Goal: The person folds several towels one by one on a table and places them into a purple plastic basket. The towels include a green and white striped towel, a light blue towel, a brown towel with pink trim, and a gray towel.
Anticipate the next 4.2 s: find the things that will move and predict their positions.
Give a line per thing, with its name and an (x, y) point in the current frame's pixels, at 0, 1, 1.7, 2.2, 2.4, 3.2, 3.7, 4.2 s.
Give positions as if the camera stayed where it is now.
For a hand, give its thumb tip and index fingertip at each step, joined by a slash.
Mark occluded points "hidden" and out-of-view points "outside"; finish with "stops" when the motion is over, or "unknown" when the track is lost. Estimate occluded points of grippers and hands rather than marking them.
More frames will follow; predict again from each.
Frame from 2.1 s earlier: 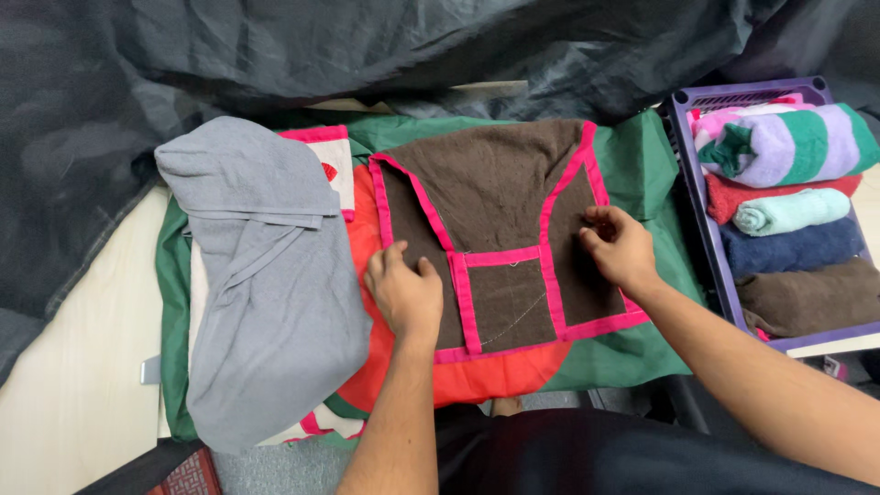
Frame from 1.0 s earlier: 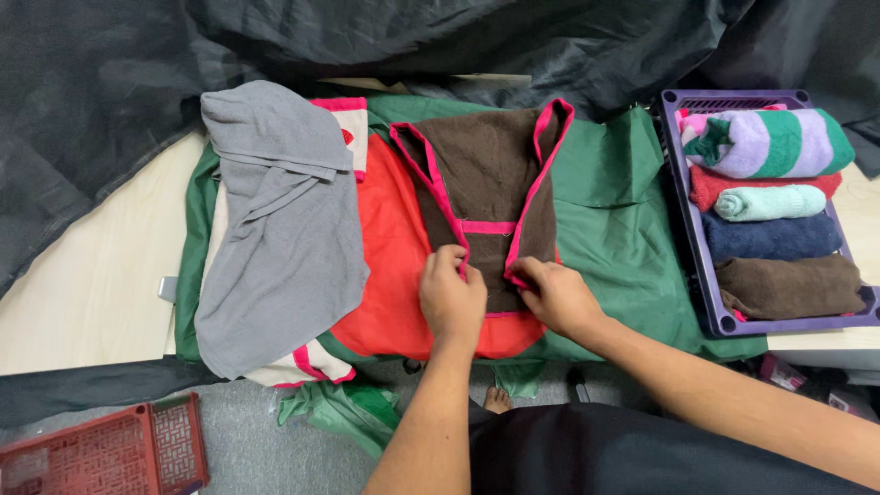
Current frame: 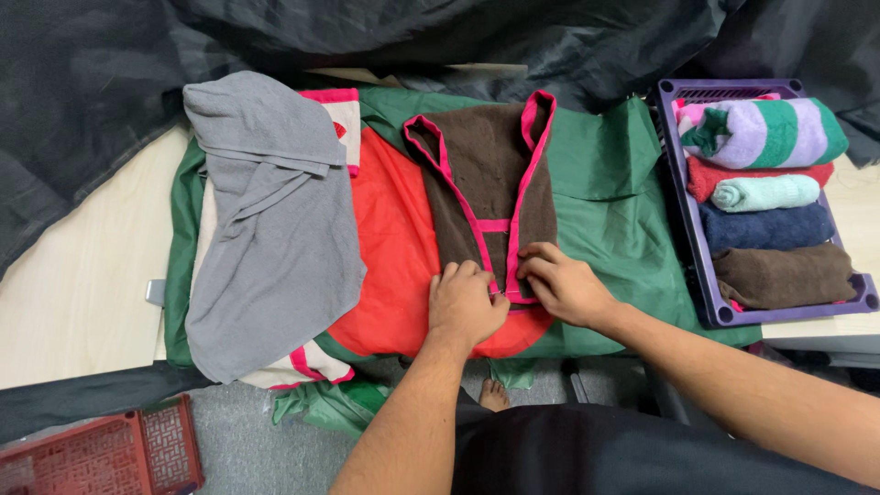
left hand: (497, 300)/(490, 283) (432, 178)/(418, 165) (471, 179)/(461, 134) (471, 183)/(463, 138) (468, 204)/(458, 160) (473, 302)/(466, 275) (473, 299)/(469, 273) (480, 287)/(485, 272)
right hand: (532, 283)/(521, 272) (525, 196)/(525, 193) (517, 197)/(508, 140) (515, 202)/(508, 150) (515, 210)/(515, 165) (534, 304)/(520, 272) (524, 317)/(527, 282) (530, 293)/(524, 272)

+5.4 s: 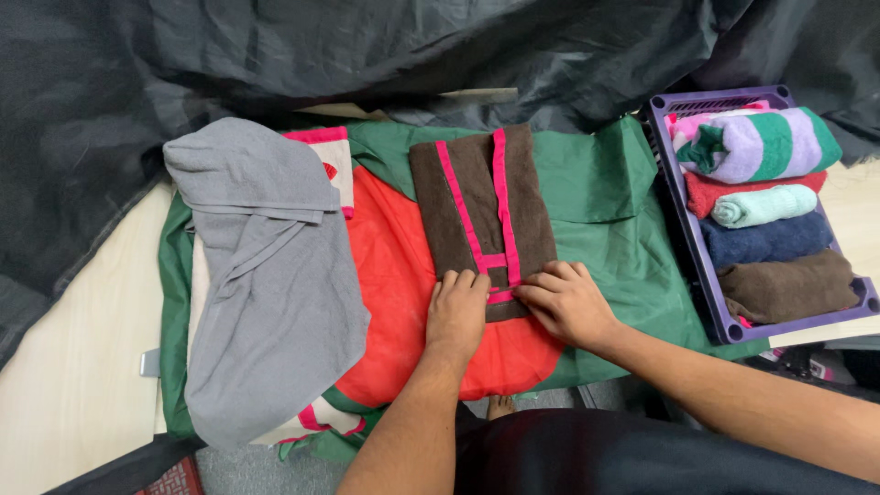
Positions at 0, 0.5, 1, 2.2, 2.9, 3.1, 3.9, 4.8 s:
brown towel with pink trim: (483, 227) (481, 221) (482, 213) (486, 208) (482, 211) stops
left hand: (486, 293)/(484, 288) (484, 296)/(486, 293) (491, 293)/(483, 288) (485, 259)/(477, 253) (497, 286)/(488, 275) (499, 280)/(488, 274) (494, 274)/(487, 263) (503, 275)/(482, 248)
right hand: (530, 306)/(516, 290) (538, 307)/(518, 284) (532, 287)/(521, 274) (526, 286)/(520, 253) (527, 271)/(520, 252) (529, 273)/(523, 256) (528, 260)/(521, 245) (517, 273)/(516, 241)

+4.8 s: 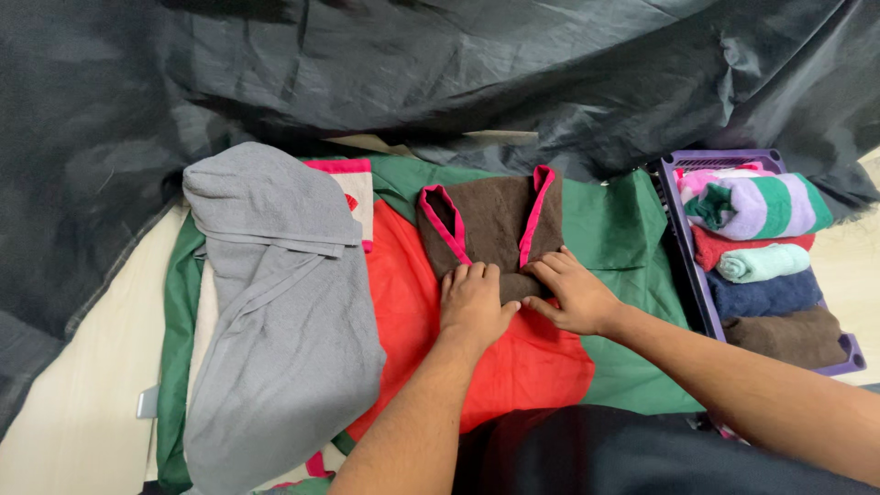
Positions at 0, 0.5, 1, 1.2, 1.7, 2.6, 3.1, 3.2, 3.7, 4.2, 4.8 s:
brown towel with pink trim: (492, 245) (490, 237) (486, 232) (487, 231) (491, 233) (489, 228) (482, 231) (482, 228) (477, 212) (484, 216) (489, 226)
left hand: (513, 305)/(492, 276) (502, 292)/(486, 277) (491, 267)/(477, 263) (494, 264)/(475, 248) (491, 253)/(472, 250) (493, 254)/(460, 239) (482, 258)/(459, 238) (481, 249)/(457, 234) (483, 229)/(458, 209) (465, 201)/(457, 197) (480, 207)/(480, 210)
right hand: (527, 304)/(527, 271) (516, 292)/(519, 271) (512, 269)/(512, 253) (513, 268)/(513, 240) (515, 260)/(513, 244) (511, 278)/(513, 237) (506, 253)/(512, 231) (505, 248)/(509, 224) (490, 244)/(496, 208) (486, 246)/(491, 203) (488, 251)/(496, 209)

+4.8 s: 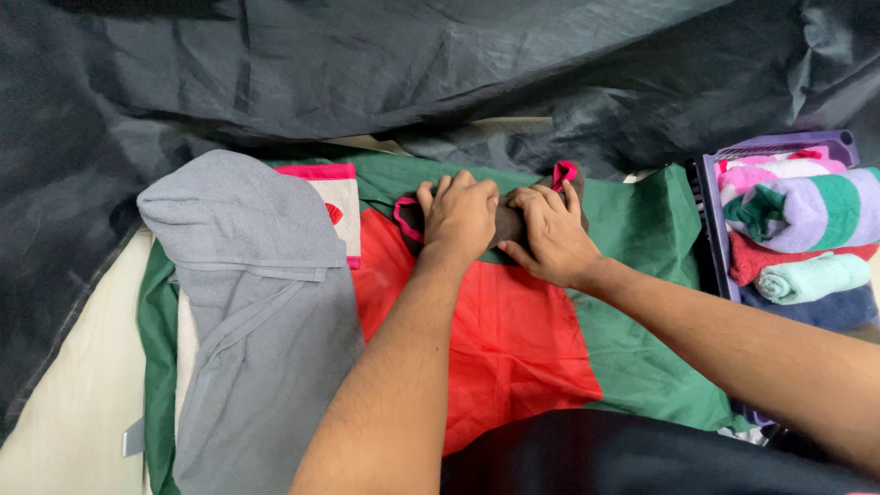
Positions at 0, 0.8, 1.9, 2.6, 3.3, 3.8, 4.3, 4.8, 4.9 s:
brown towel with pink trim: (503, 220) (518, 236) (556, 312) (562, 328) (576, 353) (617, 363) (652, 355) (658, 337) (658, 336)
left hand: (493, 199)/(493, 201) (420, 233)/(430, 198) (490, 250)/(498, 272) (515, 263)/(486, 262) (500, 286)/(484, 286) (567, 319)/(530, 291) (664, 391)/(634, 312) (678, 372)/(623, 326) (687, 376)/(638, 330)
right hand: (503, 248)/(512, 201) (539, 245)/(524, 221) (571, 280)/(540, 294) (569, 293)/(547, 306) (572, 326)/(560, 342) (605, 343)/(587, 346) (674, 353)/(652, 309) (756, 285)/(733, 252) (770, 274)/(728, 251)

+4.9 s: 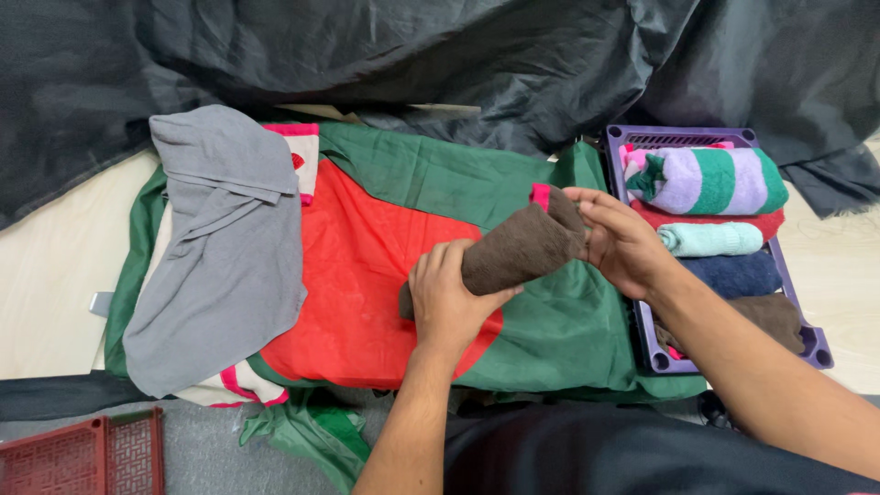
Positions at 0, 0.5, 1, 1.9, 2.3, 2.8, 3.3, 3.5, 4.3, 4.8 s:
brown towel with pink trim: (500, 258) (509, 257) (503, 247) (402, 244) (378, 255) (375, 265) (412, 273) (431, 278) (644, 284) (725, 286)
left hand: (517, 288)/(474, 244) (522, 285)/(476, 245) (525, 278)/(474, 248) (429, 270)/(390, 253) (405, 281)/(372, 273) (402, 294)/(369, 286) (431, 308)/(399, 284) (456, 310)/(422, 285) (607, 266)/(603, 272) (656, 268)/(659, 257)
right hand: (588, 208)/(566, 197) (567, 212)/(578, 186) (547, 237)/(557, 206) (467, 213)/(462, 197) (438, 215)/(435, 209) (442, 208)/(447, 199) (485, 234)/(471, 237) (491, 238)/(484, 255) (714, 241)/(702, 247) (798, 256)/(784, 259)

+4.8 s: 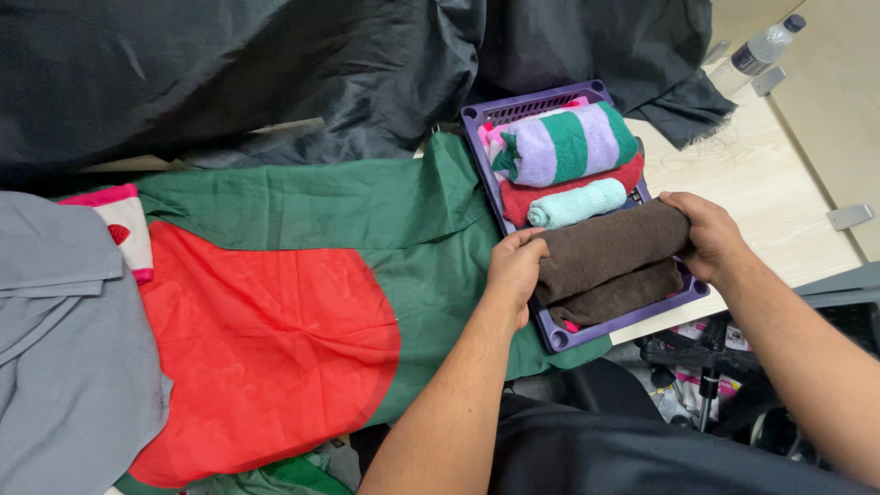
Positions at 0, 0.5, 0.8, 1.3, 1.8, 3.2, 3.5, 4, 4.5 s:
brown towel with pink trim: (612, 247) (611, 243) (612, 244) (616, 244) (607, 241) (556, 254) stops
gray towel: (69, 344) (69, 344) (69, 344) (69, 344) (69, 344) (69, 344) (69, 344) (69, 344) (12, 382)
left hand: (544, 250)/(548, 236) (546, 246)/(520, 262) (550, 253)/(557, 247) (563, 242)/(549, 263) (547, 252)/(543, 267) (323, 330)/(333, 329) (253, 351)/(266, 349) (137, 366)/(119, 349) outside
right hand: (671, 195)/(661, 200) (662, 195)/(652, 199) (666, 197)/(654, 206) (663, 201)/(651, 206) (668, 176)/(676, 183) (351, 288)/(359, 265) (258, 341)/(264, 314) (203, 372)/(209, 351) (171, 373)/(182, 348)

